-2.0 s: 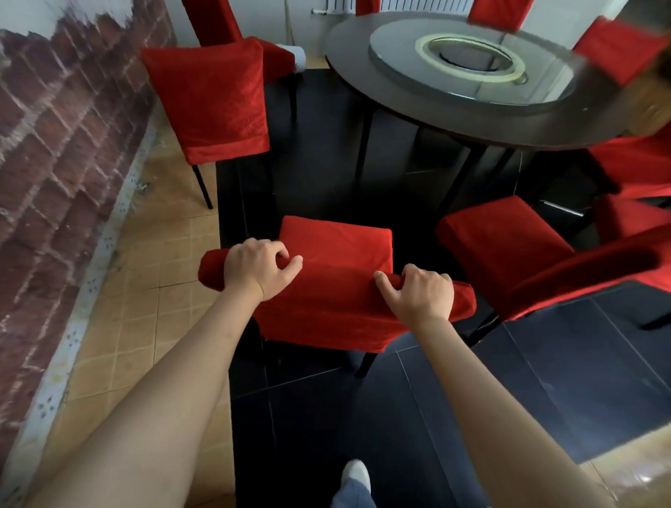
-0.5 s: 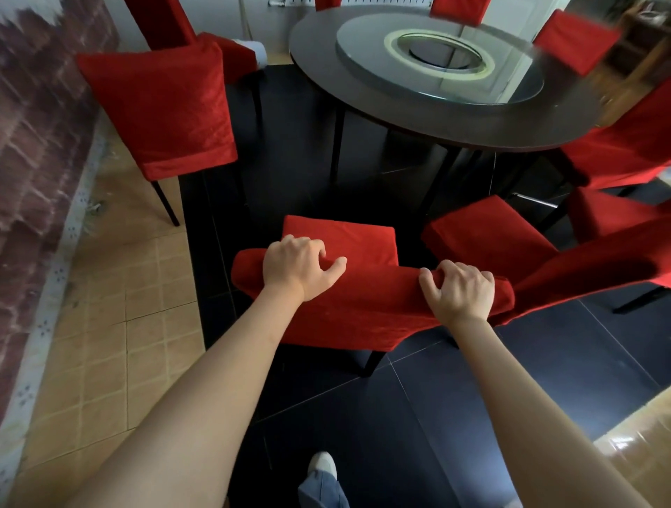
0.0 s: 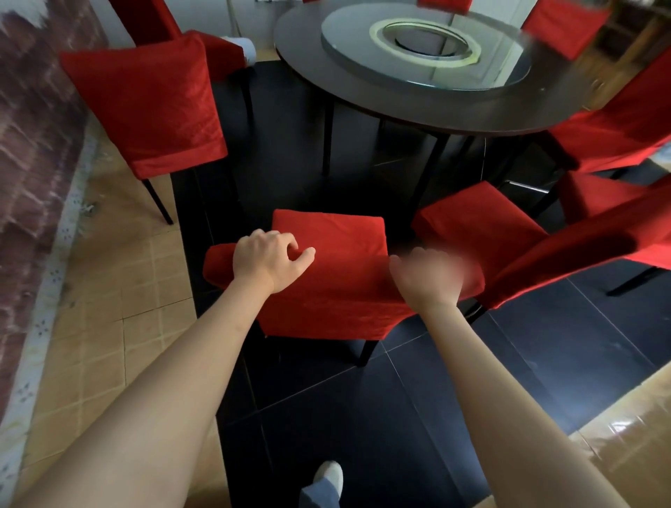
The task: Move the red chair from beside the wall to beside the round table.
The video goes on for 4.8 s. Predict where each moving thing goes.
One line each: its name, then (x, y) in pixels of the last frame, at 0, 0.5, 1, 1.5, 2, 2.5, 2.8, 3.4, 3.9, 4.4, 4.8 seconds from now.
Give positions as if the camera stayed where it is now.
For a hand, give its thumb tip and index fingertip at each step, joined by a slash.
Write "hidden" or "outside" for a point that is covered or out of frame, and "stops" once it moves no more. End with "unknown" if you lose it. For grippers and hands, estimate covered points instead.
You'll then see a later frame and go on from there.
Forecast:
red covered chair: (333, 281) (337, 269) (346, 221) (342, 204) (329, 205) (357, 274) stops
red covered chair: (155, 107) (155, 107) (155, 107) (155, 107) (155, 107) (155, 107) (155, 107) (155, 107) (151, 93) (162, 104) (164, 111)
left hand: (312, 245)/(293, 247) (307, 235)/(290, 237) (324, 190)/(308, 194) (320, 175)/(304, 178) (310, 172)/(295, 174) (190, 119)/(180, 118) (125, 121)/(117, 126) (86, 59)/(75, 69) (101, 31)/(92, 36) (130, 47)/(122, 51) (127, 50)/(119, 64)
right hand: (396, 254)/(416, 274) (387, 247)/(409, 266) (391, 198)/(410, 219) (384, 181)/(400, 205) (375, 180)/(392, 199) (253, 117)/(276, 130) (185, 100)/(209, 113) (136, 48)/(158, 63) (138, 32)/(159, 44) (151, 38)/(169, 42) (153, 46)/(174, 58)

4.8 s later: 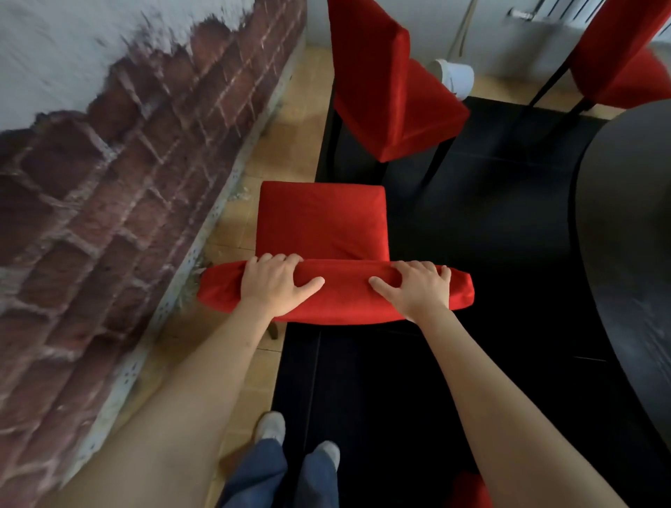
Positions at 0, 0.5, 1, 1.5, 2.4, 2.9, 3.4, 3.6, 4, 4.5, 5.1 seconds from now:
red covered chair: (330, 267) (333, 281) (330, 329) (331, 339) (318, 351) (309, 366) (354, 340) (378, 326) (384, 321) (362, 331) (362, 320)
left hand: (322, 276)/(297, 259) (315, 297)/(293, 278) (278, 358)/(273, 322) (271, 343)/(273, 314) (257, 350)/(268, 321) (243, 351)/(251, 330) (308, 315)/(311, 298) (342, 297)/(341, 282) (352, 290)/(347, 277) (328, 287)/(332, 277) (334, 271)/(332, 265)
right hand: (371, 276)/(393, 267) (367, 307)/(394, 304) (324, 399)/(365, 398) (311, 400)/(352, 412) (291, 413)/(322, 446) (261, 438)/(290, 468) (335, 393)/(351, 427) (370, 372)/(382, 406) (382, 357)/(399, 394) (332, 362)/(334, 404) (333, 350)/(342, 386)

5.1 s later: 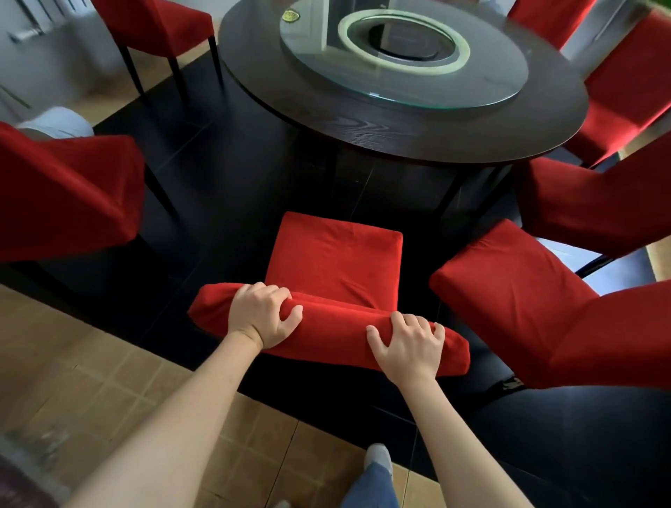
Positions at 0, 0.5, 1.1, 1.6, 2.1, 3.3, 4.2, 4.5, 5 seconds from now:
red covered chair: (333, 302) (324, 286) (321, 261) (320, 260) (317, 258) (233, 203) stops
red covered chair: (63, 197) (63, 197) (63, 197) (63, 197) (63, 197) (63, 197) (12, 181) (15, 186) (12, 189)
left hand: (298, 303)/(282, 307) (282, 273)/(267, 277) (280, 227)/(264, 236) (280, 225)/(265, 231) (267, 228)/(251, 223) outside outside outside outside
right hand: (370, 324)/(392, 331) (349, 300)/(371, 310) (340, 255)/(361, 270) (338, 255)/(360, 263) (317, 231)/(341, 235) outside/(26, 111) outside outside outside

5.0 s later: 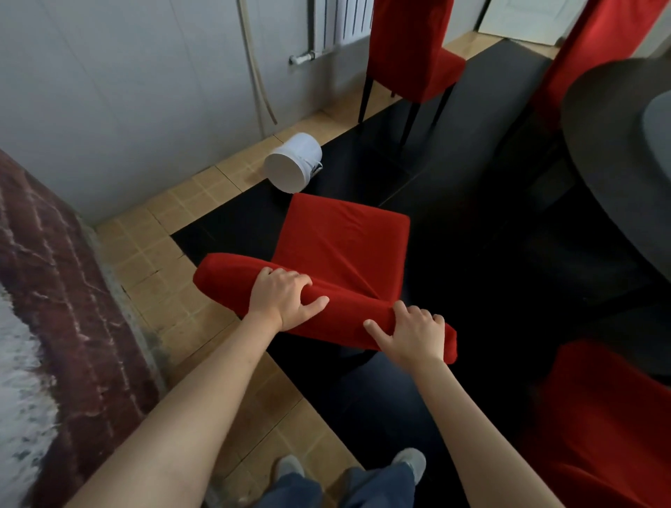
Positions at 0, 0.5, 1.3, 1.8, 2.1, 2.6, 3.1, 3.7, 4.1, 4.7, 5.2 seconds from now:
red covered chair: (333, 285) (336, 278) (348, 235) (354, 203) (357, 206) (358, 224) (361, 231) (394, 210) (407, 201) (399, 213) (390, 220)
left hand: (326, 293)/(307, 282) (325, 273)/(308, 268) (345, 200)/(328, 203) (354, 156)/(338, 163) (353, 157)/(339, 164) (329, 174)/(323, 179) (324, 175)/(324, 180) (379, 152)/(372, 159) (401, 140)/(391, 147) (375, 143)/(376, 153) (361, 142)/(366, 153)
right hand: (366, 316)/(395, 314) (363, 304)/(396, 304) (378, 224)/(407, 237) (385, 172)/(409, 193) (382, 170)/(408, 192) (342, 200)/(373, 227) (334, 205)/(365, 237) (391, 179)/(419, 206) (413, 165)/(437, 195) (373, 169)/(396, 205) (350, 169)/(364, 205)

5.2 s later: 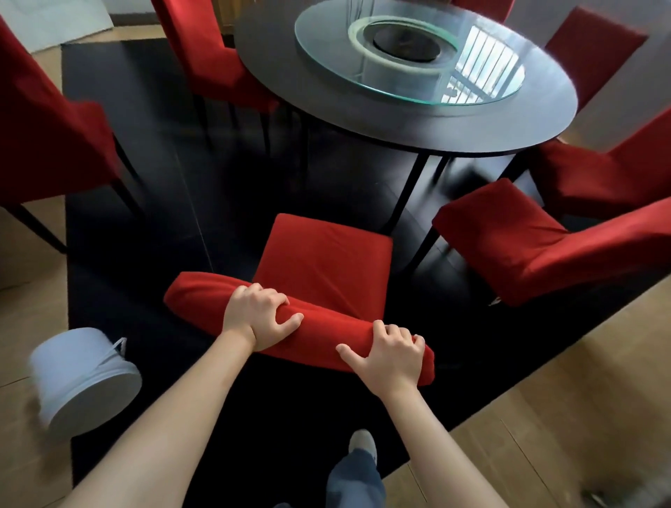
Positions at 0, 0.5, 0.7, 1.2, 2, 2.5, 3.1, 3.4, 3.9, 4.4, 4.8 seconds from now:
red covered chair: (315, 302) (320, 276) (322, 265) (329, 232) (332, 213) (339, 216) (333, 215) stops
red covered chair: (47, 136) (47, 136) (47, 136) (47, 136) (47, 136) (47, 136) (47, 136) (47, 136) (47, 136) (47, 136) outside
left hand: (301, 310)/(284, 303) (310, 281)/(293, 279) (313, 268)/(296, 266) (321, 229)/(304, 233) (321, 210)/(304, 216) (320, 211)/(300, 215) (247, 183)/(227, 177) (150, 152)/(128, 146) (47, 109)/(26, 106) outside outside
right hand: (337, 343)/(376, 342) (346, 311)/(381, 314) (347, 296)/(381, 299) (354, 255)/(384, 262) (353, 237)/(381, 247) (353, 236)/(378, 244) (303, 193)/(323, 195) (223, 146)/(247, 146) (114, 108)/(141, 106) (18, 32)/(45, 30) outside

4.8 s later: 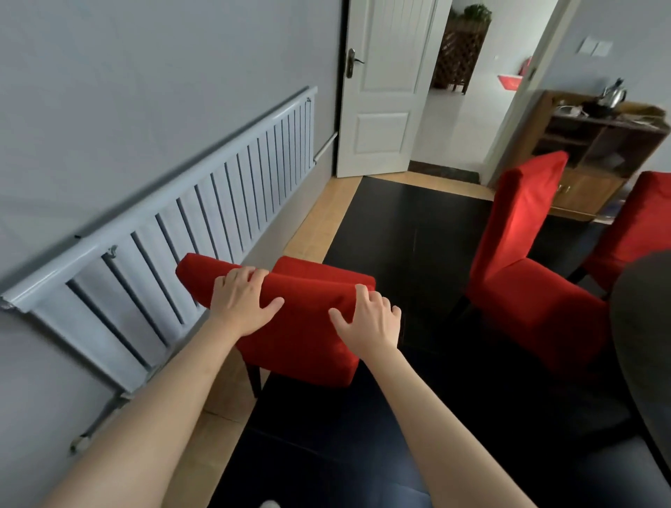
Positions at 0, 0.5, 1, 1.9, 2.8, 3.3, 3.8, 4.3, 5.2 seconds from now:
red covered chair: (296, 314) (299, 310) (296, 312) (293, 325) (307, 332) (340, 304) (347, 293) (329, 306) (369, 300)
left hand: (281, 296)/(263, 270) (276, 273)/(267, 260) (274, 274)/(262, 271) (248, 311)/(246, 302) (249, 287)/(252, 282) (307, 247)/(306, 247) (320, 236)/(317, 238) (285, 244)/(291, 243) (341, 234)/(343, 237)
right hand: (331, 305)/(359, 285) (306, 285)/(335, 270) (302, 281)/(333, 292) (282, 316)/(315, 338) (282, 311)/(310, 341) (340, 266)/(361, 292) (351, 256)/(364, 280) (299, 269)/(309, 301) (367, 259)/(378, 290)

